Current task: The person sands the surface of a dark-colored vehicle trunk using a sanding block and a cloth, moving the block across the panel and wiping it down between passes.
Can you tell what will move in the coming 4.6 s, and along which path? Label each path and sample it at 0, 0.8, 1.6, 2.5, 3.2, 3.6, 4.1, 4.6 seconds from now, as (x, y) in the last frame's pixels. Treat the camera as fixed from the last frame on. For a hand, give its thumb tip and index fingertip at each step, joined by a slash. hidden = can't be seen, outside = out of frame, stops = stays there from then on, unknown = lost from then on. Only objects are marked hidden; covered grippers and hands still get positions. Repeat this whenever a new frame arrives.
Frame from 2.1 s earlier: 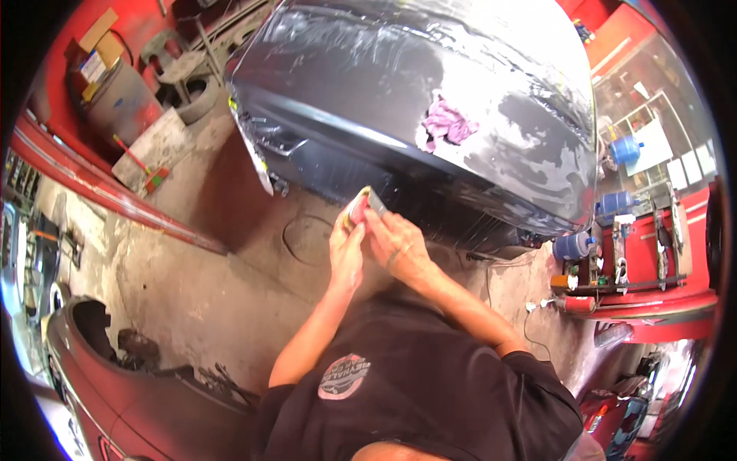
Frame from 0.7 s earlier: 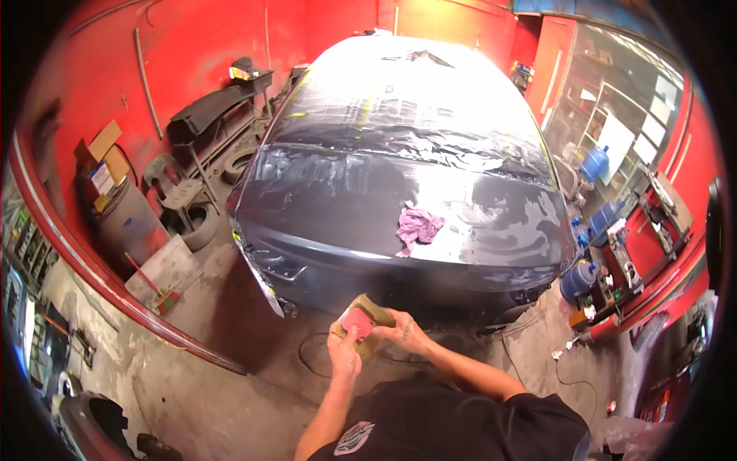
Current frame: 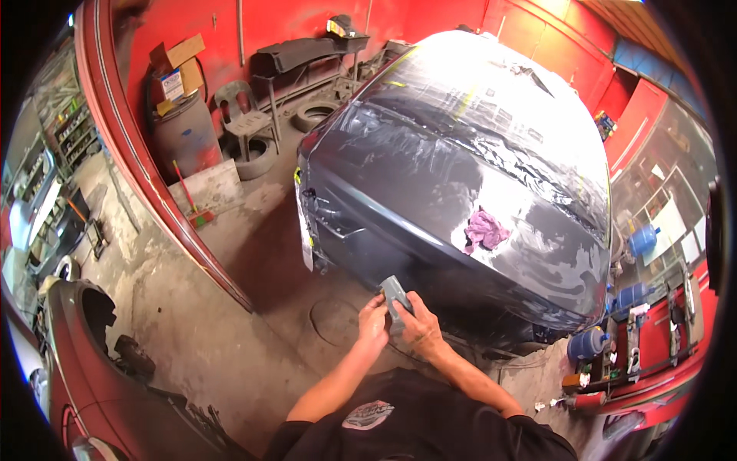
sanding block wrapped in gray sandpaper: (395, 300) (357, 321) (373, 229) (366, 215) (342, 192) (313, 180) (331, 181) (335, 193)
purple cloth: (485, 232) (483, 229) (371, 197) (392, 186) (397, 186) (385, 191) (395, 192) (382, 192)
left hand: (386, 300)/(386, 292) (351, 307)/(352, 308) (378, 229)/(366, 224) (371, 217)/(358, 209) (349, 195)/(337, 191) (317, 183)/(311, 180) (336, 188)/(326, 179) (343, 199)/(330, 192)
right hand: (408, 322)/(396, 301) (484, 238)/(497, 210) (361, 191)/(366, 188) (387, 186)/(378, 175) (389, 188)/(382, 175) (373, 194)/(368, 180) (383, 192)/(377, 178) (371, 192)/(363, 177)

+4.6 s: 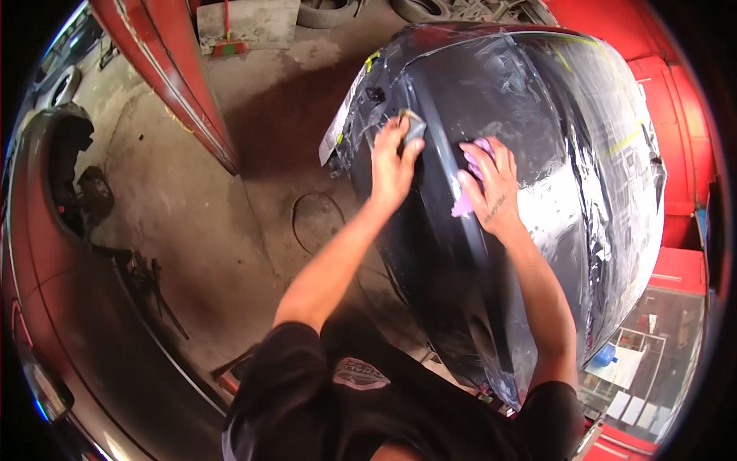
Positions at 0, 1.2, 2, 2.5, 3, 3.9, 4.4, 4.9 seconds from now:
sanding block wrapped in gray sandpaper: (412, 127) (412, 106) (417, 81) (422, 117) (418, 76) (418, 109) (429, 82) (433, 77)
purple cloth: (473, 175) (474, 156) stops
left hand: (418, 141)/(407, 120) (417, 106)/(406, 102) (422, 75)/(409, 82) (430, 113)/(416, 115) (422, 73)/(408, 77) (425, 114)/(411, 103) (429, 102)/(434, 75) (431, 95)/(434, 72)

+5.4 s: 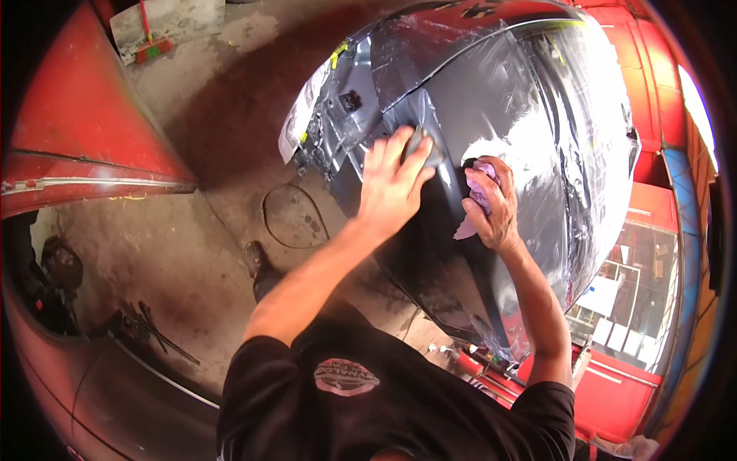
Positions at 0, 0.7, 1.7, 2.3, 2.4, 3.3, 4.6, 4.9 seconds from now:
sanding block wrapped in gray sandpaper: (419, 145) (390, 101) (374, 56) (393, 70) (384, 47) (410, 77) (392, 32) (413, 58)
left hand: (426, 171)/(426, 143) (392, 110)/(390, 98) (375, 65)/(372, 55) (396, 78)/(392, 69) (384, 50)/(380, 40) (415, 92)/(414, 77) (398, 39)/(396, 27) (411, 66)/(410, 55)

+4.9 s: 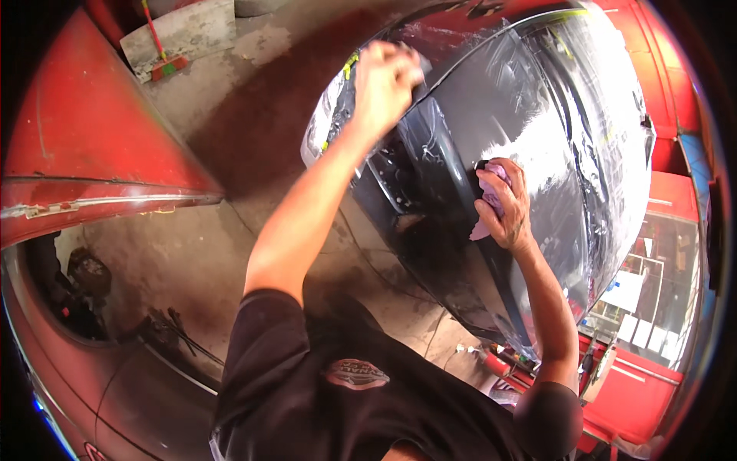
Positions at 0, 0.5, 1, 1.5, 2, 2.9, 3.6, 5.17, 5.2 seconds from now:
sanding block wrapped in gray sandpaper: (417, 66) (397, 44) (417, 71) (416, 78) (391, 40) hidden hidden (386, 75) (397, 86)
left hand: (415, 74)/(414, 63) (401, 48)/(395, 36) (418, 82)/(417, 68) (420, 92)/(418, 76) (395, 43)/(391, 32) (391, 68)/(386, 62) (384, 69)/(380, 62) (399, 85)/(395, 79) (402, 90)/(398, 85)

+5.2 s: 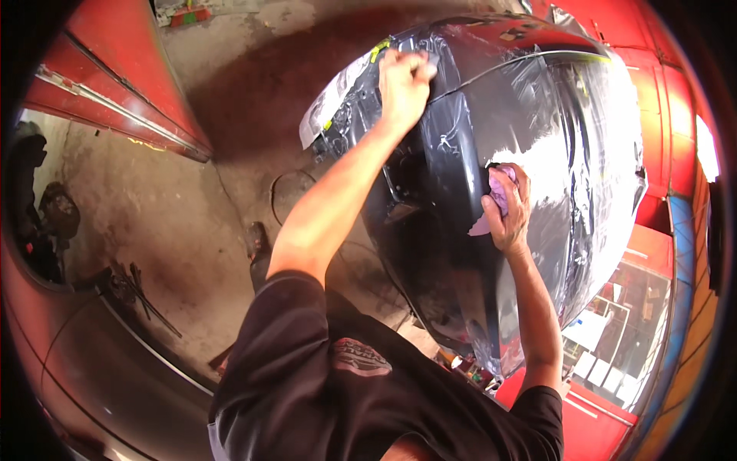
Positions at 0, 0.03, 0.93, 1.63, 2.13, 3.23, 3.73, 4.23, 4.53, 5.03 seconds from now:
sanding block wrapped in gray sandpaper: (426, 65) (433, 77) (425, 86) (420, 97) (419, 56) (432, 80) (437, 85) (437, 62) (442, 76) (452, 75)
left hand: (436, 77)/(433, 71) (437, 83)/(434, 77) (427, 93)/(425, 91) (427, 105)/(424, 96) (420, 59)/(415, 59) (436, 84)/(432, 80) (439, 92)/(436, 89) (436, 66)/(433, 60) (442, 84)/(439, 79) (450, 82)/(451, 69)

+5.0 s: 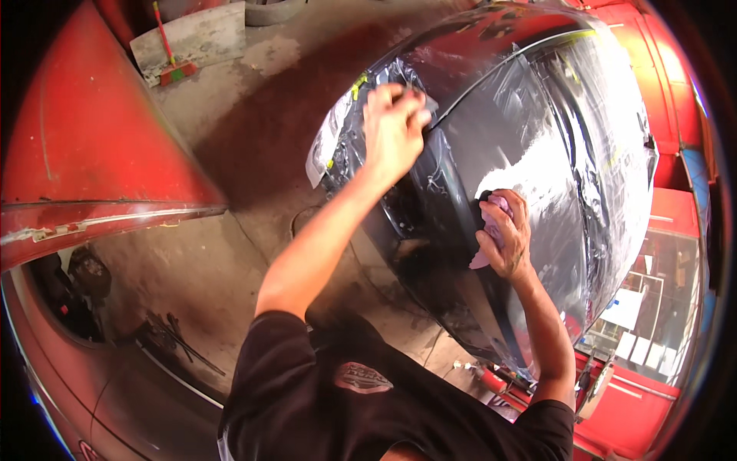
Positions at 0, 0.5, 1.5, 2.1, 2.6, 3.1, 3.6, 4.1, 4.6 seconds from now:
sanding block wrapped in gray sandpaper: (423, 105) (415, 75) (408, 70) (422, 104) (418, 72) (393, 61) (384, 66) (404, 111) (402, 136)
left hand: (422, 113)/(419, 99) (411, 81)/(409, 68) (409, 79)/(407, 67) (422, 116)/(424, 101) (414, 80)/(413, 67) (394, 67)/(391, 59) (384, 71)/(382, 64) (407, 123)/(404, 118) (406, 148)/(403, 139)

